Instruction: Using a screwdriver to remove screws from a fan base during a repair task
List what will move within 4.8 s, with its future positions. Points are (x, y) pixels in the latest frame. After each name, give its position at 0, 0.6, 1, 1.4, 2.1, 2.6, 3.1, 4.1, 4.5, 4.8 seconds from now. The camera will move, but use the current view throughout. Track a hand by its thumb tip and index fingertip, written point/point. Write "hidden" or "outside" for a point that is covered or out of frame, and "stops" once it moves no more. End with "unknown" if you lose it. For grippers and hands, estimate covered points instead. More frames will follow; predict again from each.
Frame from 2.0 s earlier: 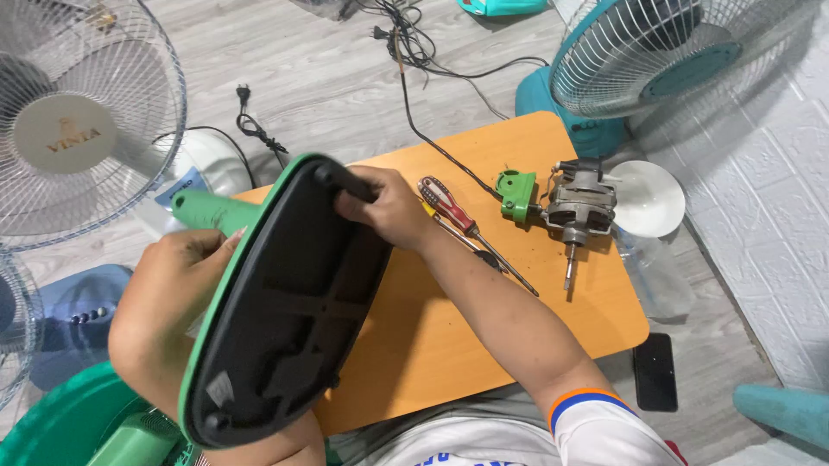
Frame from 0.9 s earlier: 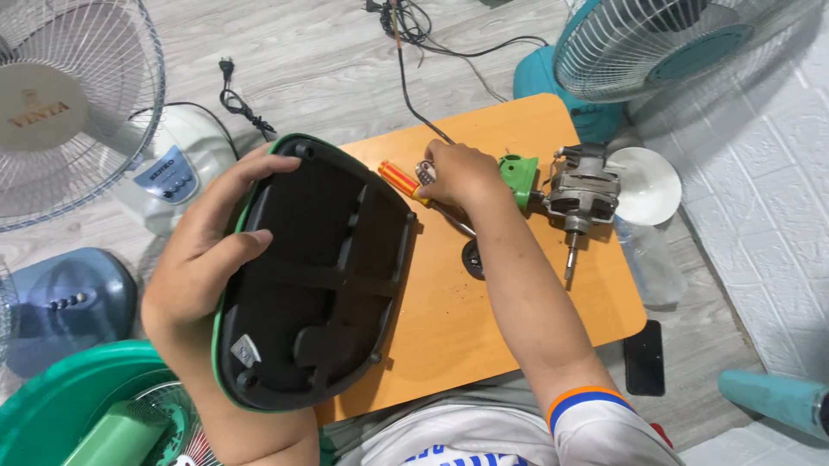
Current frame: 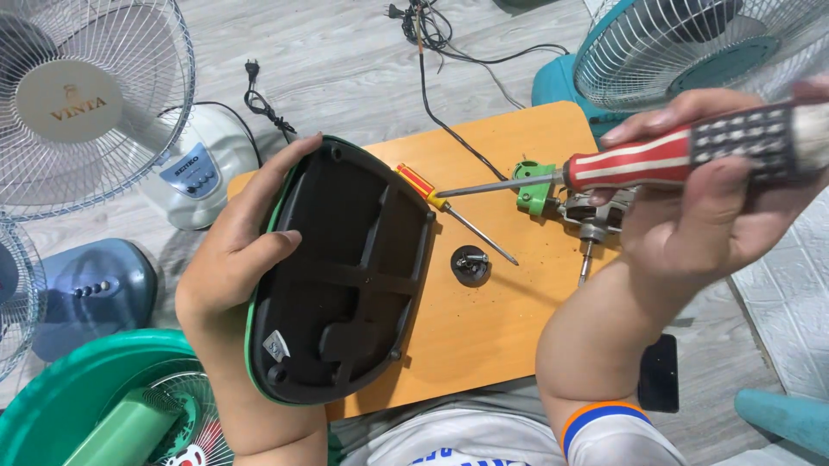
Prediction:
green fan base with black underside: (339, 269) (330, 257) (322, 248) (322, 249) (311, 247) stops
American flag pattern screwdriver: (635, 164) (511, 291) (494, 341) (472, 367) (415, 402) (417, 392) (417, 410) (422, 372) (415, 411) (399, 367)
black rubber foot with screw: (277, 374) (269, 360) (267, 356) (242, 350) (234, 353) (234, 351) (246, 344) (263, 336) (250, 341) (220, 362)
left hand: (293, 243)/(314, 144) (293, 228)/(305, 142) (283, 223)/(294, 144) (283, 222)/(293, 146) (272, 220)/(282, 150) (270, 218)/(280, 148) (271, 215)/(282, 145) stops
right hand: (694, 150)/(757, 94) (574, 288)/(536, 243) (529, 354)/(552, 296) (491, 393)/(567, 357) (456, 443)/(433, 409) (475, 409)/(496, 406) (492, 456)/(464, 439) (511, 392)/(484, 344) (530, 451)/(498, 428) (460, 452)/(484, 359)

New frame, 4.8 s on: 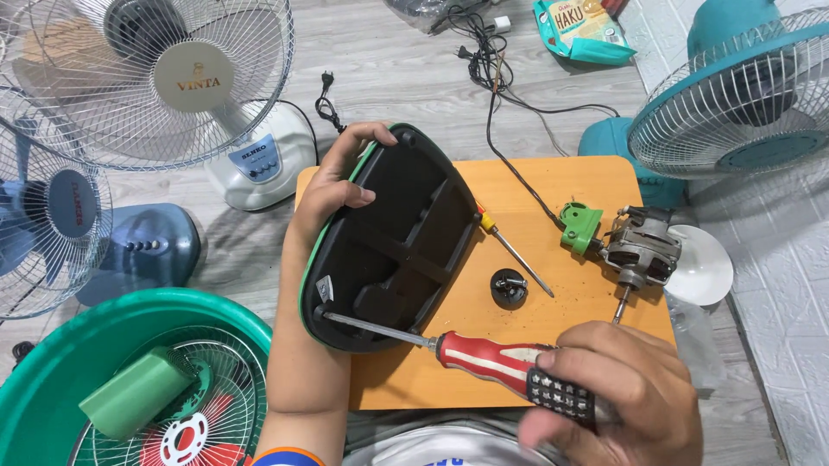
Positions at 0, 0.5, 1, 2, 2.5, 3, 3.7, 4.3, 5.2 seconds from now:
American flag pattern screwdriver: (464, 353) (456, 386) (450, 400) (469, 374) (481, 406) (497, 403) (498, 395) (502, 377) (505, 396)
black rubber foot with screw: (320, 312) (320, 313) (318, 310) (324, 310) (334, 310) (343, 307) stops
right hand: (521, 433)/(552, 356) (551, 449)/(524, 414) (537, 455)/(495, 448) (564, 435)/(546, 379) outside/(545, 409) (585, 462)/(584, 413) (595, 441)/(577, 420) (589, 437)/(627, 420) (617, 465)/(589, 424)

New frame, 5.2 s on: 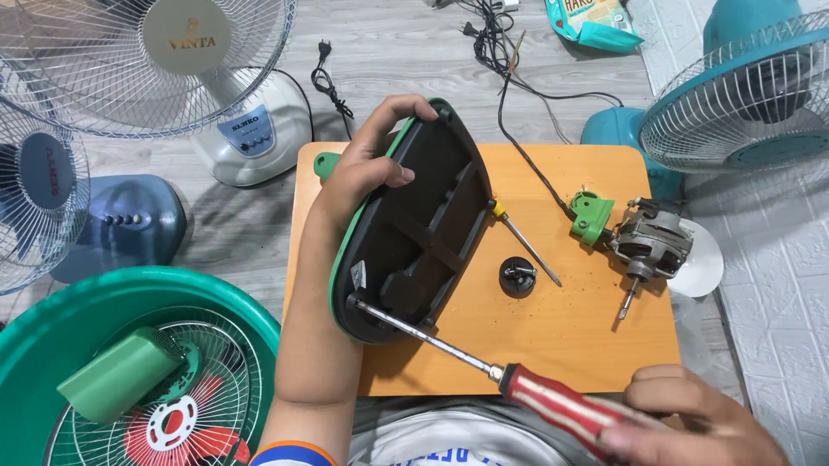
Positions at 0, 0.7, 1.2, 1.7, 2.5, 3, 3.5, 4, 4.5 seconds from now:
American flag pattern screwdriver: (525, 390) (530, 389) (527, 376) (527, 351) (522, 381) (536, 368) (525, 381) (532, 367) (531, 374)
right hand: (640, 461)/(612, 420) (655, 461)/(627, 441) (635, 449)/(623, 372) (646, 401)/(621, 342) (592, 438)/(591, 385) (664, 458)/(667, 380) (640, 443)/(623, 396) (614, 436)/(642, 376) (673, 436)/(646, 376)

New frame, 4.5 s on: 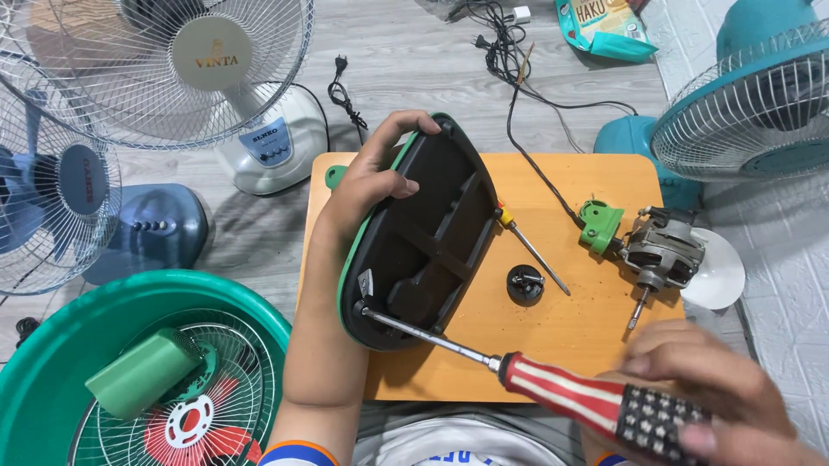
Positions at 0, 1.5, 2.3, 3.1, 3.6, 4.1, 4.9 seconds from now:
American flag pattern screwdriver: (531, 379) (534, 378) (539, 365) (543, 361) (538, 384) (528, 401) (539, 382)
right hand: (671, 444)/(646, 384) (636, 459)/(623, 392) (666, 414)/(677, 396) (627, 431)/(671, 382) outside/(642, 431) (665, 454)/(653, 424) outside/(611, 429)

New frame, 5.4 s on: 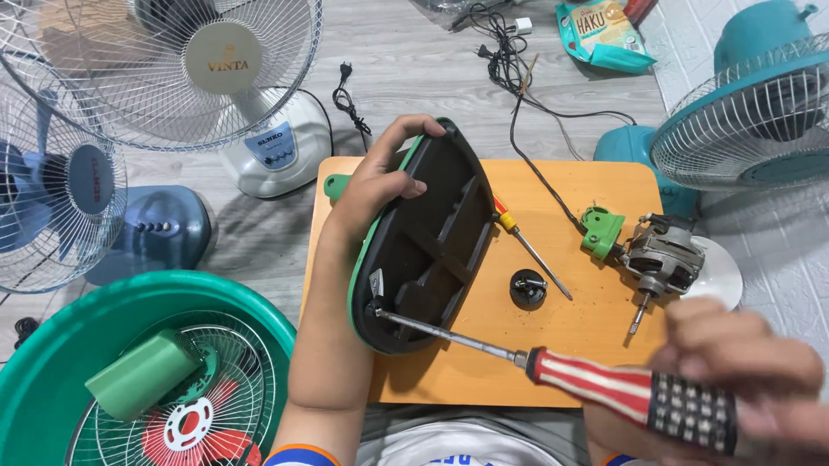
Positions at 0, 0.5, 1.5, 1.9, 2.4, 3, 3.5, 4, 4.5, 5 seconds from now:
American flag pattern screwdriver: (557, 373) (557, 373) (551, 385) (551, 385) (558, 372) (559, 373) (564, 368) (559, 378) (558, 390) (555, 400)
right hand: (689, 435)/(737, 404) (656, 442)/(685, 423) (653, 464)/(650, 421) (612, 443)/(651, 403) (667, 450)/(678, 408) (663, 440)/(683, 393) (631, 426)/(688, 373) (619, 445)/(666, 400) (656, 452)/(654, 404) outside/(641, 437)

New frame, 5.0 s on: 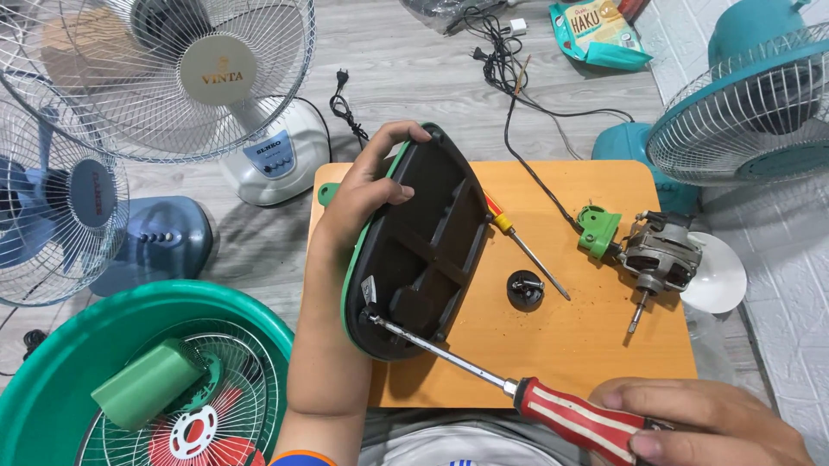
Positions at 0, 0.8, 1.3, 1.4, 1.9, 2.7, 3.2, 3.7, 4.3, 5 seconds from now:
American flag pattern screwdriver: (541, 404) (559, 407) (620, 214) (590, 213) (544, 226) stops
black rubber foot with screw: (368, 315) (369, 316) (366, 322) (368, 319) (368, 319) (372, 317) (373, 318) (375, 321) (385, 316) (579, 208)
right hand: outside/(633, 439) outside/(657, 422) (635, 240)/(672, 241) (604, 245)/(630, 249) (547, 248)/(569, 267) (508, 271)/(526, 268) (361, 347)/(378, 302) (360, 328)/(369, 312) (401, 319)/(383, 331) (577, 214)/(580, 196)

